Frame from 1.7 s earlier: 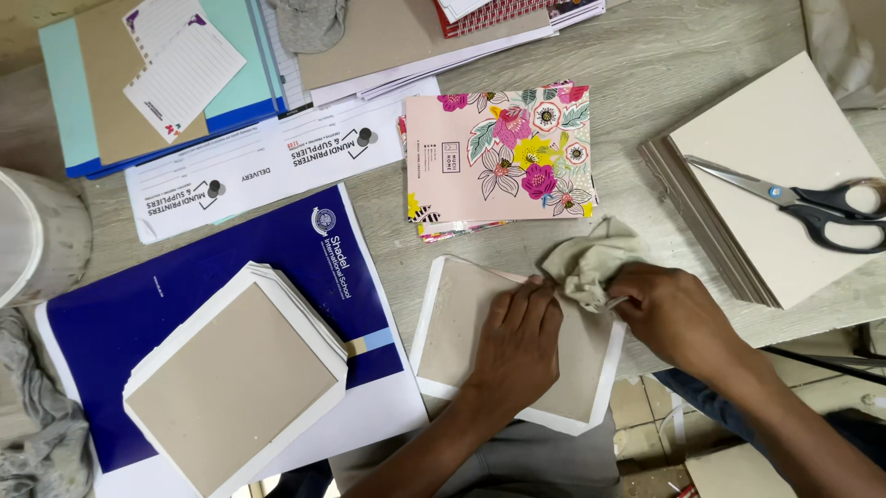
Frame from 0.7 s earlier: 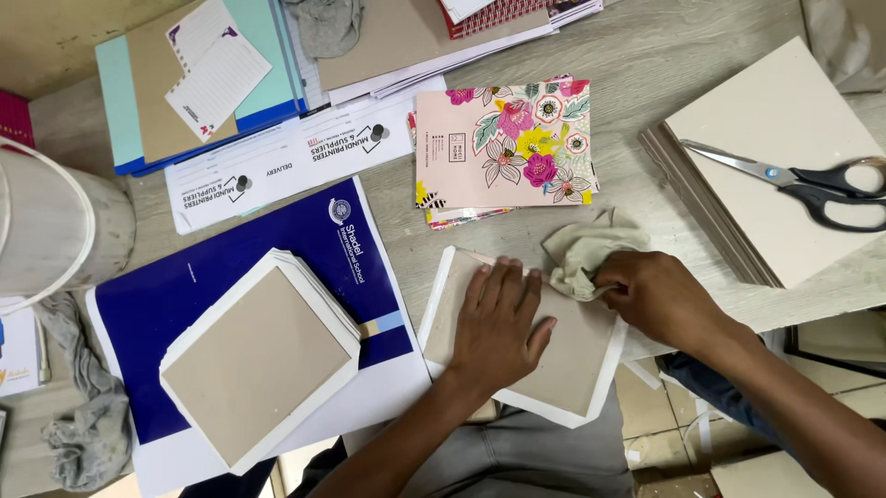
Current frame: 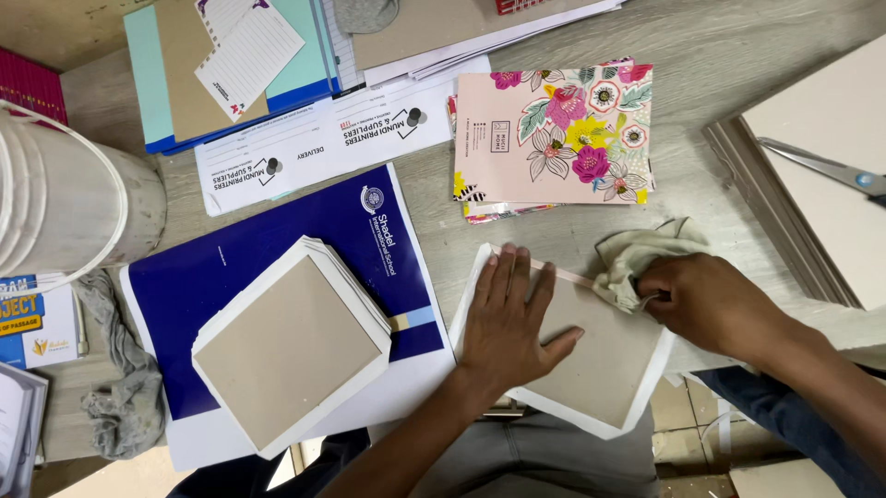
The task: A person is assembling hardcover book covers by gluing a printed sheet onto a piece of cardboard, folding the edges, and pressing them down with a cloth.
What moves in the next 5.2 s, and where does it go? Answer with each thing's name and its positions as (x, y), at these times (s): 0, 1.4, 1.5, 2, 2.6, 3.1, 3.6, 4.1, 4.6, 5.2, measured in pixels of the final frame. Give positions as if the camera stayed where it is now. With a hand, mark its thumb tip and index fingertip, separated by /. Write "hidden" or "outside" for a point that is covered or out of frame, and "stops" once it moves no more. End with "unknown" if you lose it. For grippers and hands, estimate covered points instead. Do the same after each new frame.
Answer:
pale green cloth: (644, 259) (634, 254) (682, 258) (718, 222) (718, 222) (718, 222) (715, 219) (601, 232) (608, 233) (558, 221)
cardboard cover with folded pink edges: (565, 342) (549, 337) (556, 345) (551, 350) (561, 362) (554, 281) (549, 327) (544, 319) (548, 326) (548, 326)
left hand: (580, 332)/(548, 267) (535, 304)/(517, 281) (538, 320)/(516, 288) (560, 411)/(561, 402) (517, 323)/(530, 306) (503, 232)/(507, 204) (572, 317)/(600, 290) (571, 300)/(589, 293) (576, 311)/(587, 296) (586, 320)/(548, 270)
right hand: (647, 301)/(649, 310) (630, 301)/(630, 299) (681, 300)/(681, 298) (606, 348)/(620, 301) (596, 335)/(570, 280) (615, 270)/(641, 235) (678, 285)/(681, 253) (595, 282)/(590, 287) (602, 283)/(600, 293) (569, 266)/(564, 283)

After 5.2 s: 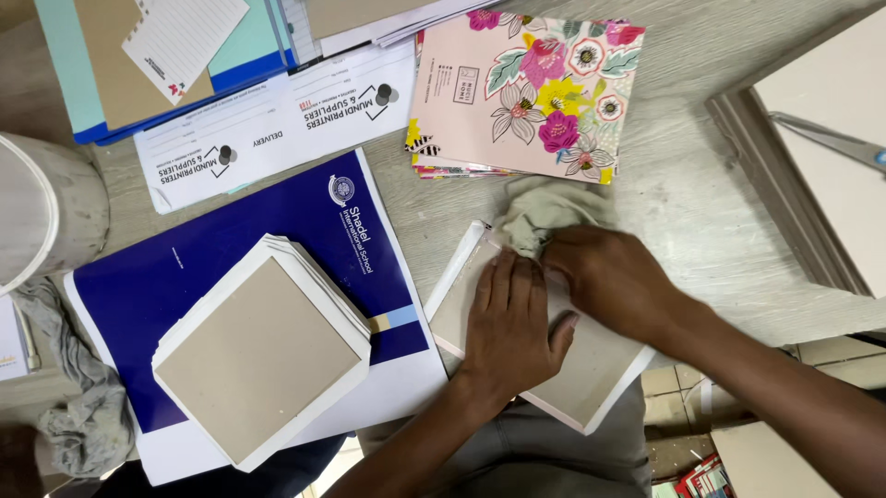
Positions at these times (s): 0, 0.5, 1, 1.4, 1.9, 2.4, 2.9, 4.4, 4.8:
pale green cloth: (550, 214) (545, 224) (575, 233) (728, 233) stops
cardboard cover with folded pink edges: (540, 326) (536, 331) (531, 326) (540, 342) (536, 333) (635, 473) outside outside outside
left hand: (580, 319)/(539, 266) (562, 313)/(528, 288) (545, 305)/(522, 289) (544, 334)/(532, 305) (573, 405)/(583, 394) (524, 440)/(535, 398) (543, 422)/(556, 442) outside/(571, 491) (557, 495)/(568, 488)
right hand: (562, 261)/(556, 279) (560, 280)/(553, 289) (570, 282)/(565, 290) (695, 303)/(692, 293) (521, 249)/(516, 247) (556, 395)/(562, 400) (576, 399)/(568, 405) outside outside

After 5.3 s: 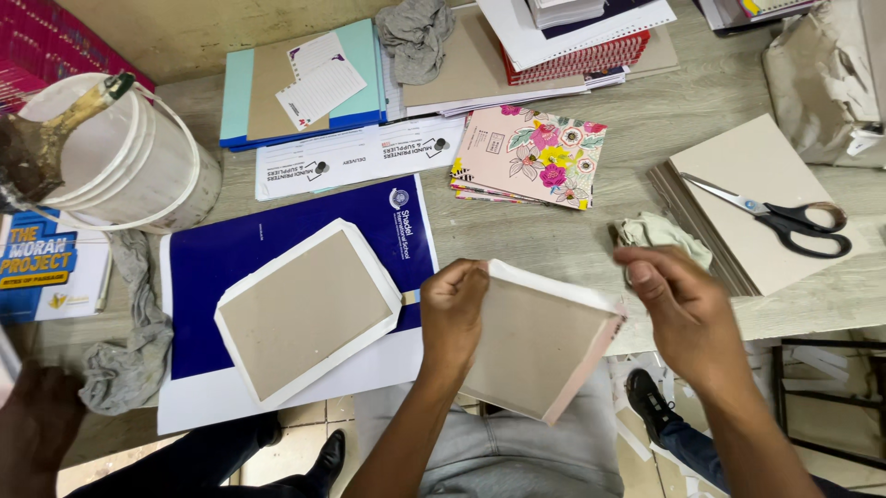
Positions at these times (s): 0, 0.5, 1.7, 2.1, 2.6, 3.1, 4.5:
pale green cloth: (664, 238) (664, 238) (664, 238) (592, 237) (592, 243) (606, 248) (660, 253)
cardboard cover with folded pink edges: (537, 340) (528, 359) (535, 327) (529, 325) (522, 322) (525, 323) (579, 375)
left hand: (483, 267)/(477, 298) (495, 253)/(509, 261) (544, 285)/(551, 262) (536, 284)/(543, 278) (530, 281)/(533, 290) (532, 279)/(534, 289) (501, 346)/(506, 358)
right hand: (635, 268)/(607, 259) (611, 283)/(596, 276) (640, 290)/(641, 268) (579, 280)/(576, 282) (579, 283)/(582, 291) (585, 287)/(590, 297) (520, 349)/(518, 351)

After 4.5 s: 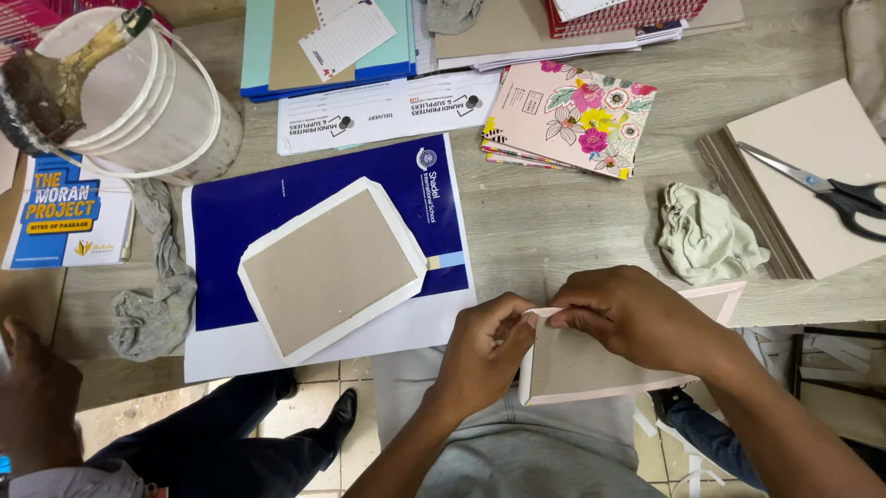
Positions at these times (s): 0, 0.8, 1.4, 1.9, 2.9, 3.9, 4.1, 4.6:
cardboard cover with folded pink edges: (616, 353) (631, 351) (617, 379) (572, 333) (544, 405) (552, 378) (562, 319) (566, 279)
left hand: (535, 318)/(539, 331) (565, 318)/(570, 302) (583, 304)/(597, 273) (521, 315)/(502, 347) (542, 315)/(548, 337) (519, 332)/(529, 318) (531, 265)/(541, 242) (567, 239)/(572, 202)
right hand: (554, 323)/(550, 324) (576, 319)/(573, 322) (595, 322)/(618, 348) (659, 294)/(633, 288) (568, 351)/(541, 324) (624, 330)/(604, 322) (631, 270)/(615, 254) (591, 240)/(606, 216)

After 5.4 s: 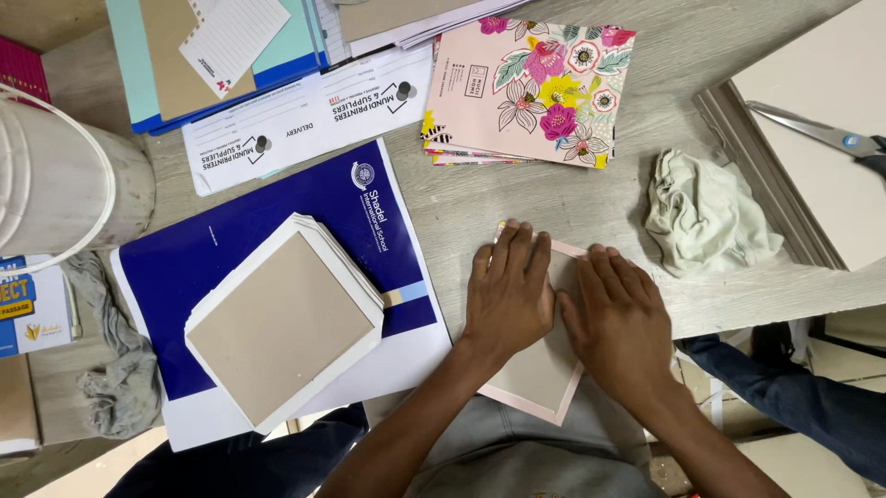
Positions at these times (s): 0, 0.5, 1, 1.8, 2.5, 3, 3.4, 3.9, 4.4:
pale green cloth: (706, 214) (562, 202) (566, 206) (734, 236) stops
cardboard cover with folded pink edges: (547, 329) (542, 330) (538, 322) (545, 345) (594, 371) (601, 375) (565, 106) (551, 131) (557, 160)
stack of pink floral covers: (527, 93) (527, 93) (527, 93) (527, 93) (527, 93) (527, 93) (527, 93) (502, 58) (565, 89)
left hand: (544, 270)/(547, 235) (531, 279)/(536, 259) (519, 282)/(536, 275) (502, 272)/(512, 250) (497, 351)/(533, 356) (481, 378)/(540, 345) (394, 112)/(389, 105) (444, 105)/(444, 116) (461, 159)/(467, 126)
right hand: (560, 290)/(579, 260) (534, 236)/(528, 235) (518, 232)/(519, 234) (599, 369)/(590, 373) (693, 367)/(631, 325) (697, 374)/(647, 339) (696, 131)/(674, 146) (617, 128)/(640, 114) (628, 149)/(672, 90)

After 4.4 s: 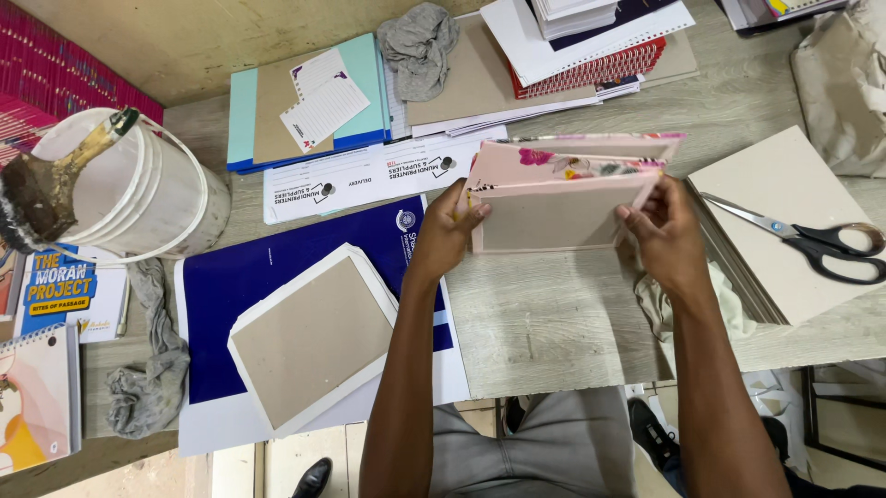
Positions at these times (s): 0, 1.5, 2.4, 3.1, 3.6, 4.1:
cardboard cover with folded pink edges: (561, 214) (565, 224) (516, 252) (562, 189) stops
stack of pink floral covers: (568, 166) (565, 218) (512, 255) (561, 195) stops
wide glue brush with wooden handle: (58, 174) (58, 174) (58, 174) (58, 174) (53, 175) (375, 274)
left hand: (490, 207)/(497, 186) (497, 228)/(495, 223) (426, 250)/(436, 260) (276, 265)/(273, 249) (71, 168)/(75, 156) (385, 298)/(369, 256)
right hand: (612, 214)/(643, 178) (639, 224)/(625, 210) (606, 289)/(591, 290) (638, 216)/(650, 211) (587, 294)/(577, 301) (363, 365)/(363, 311)

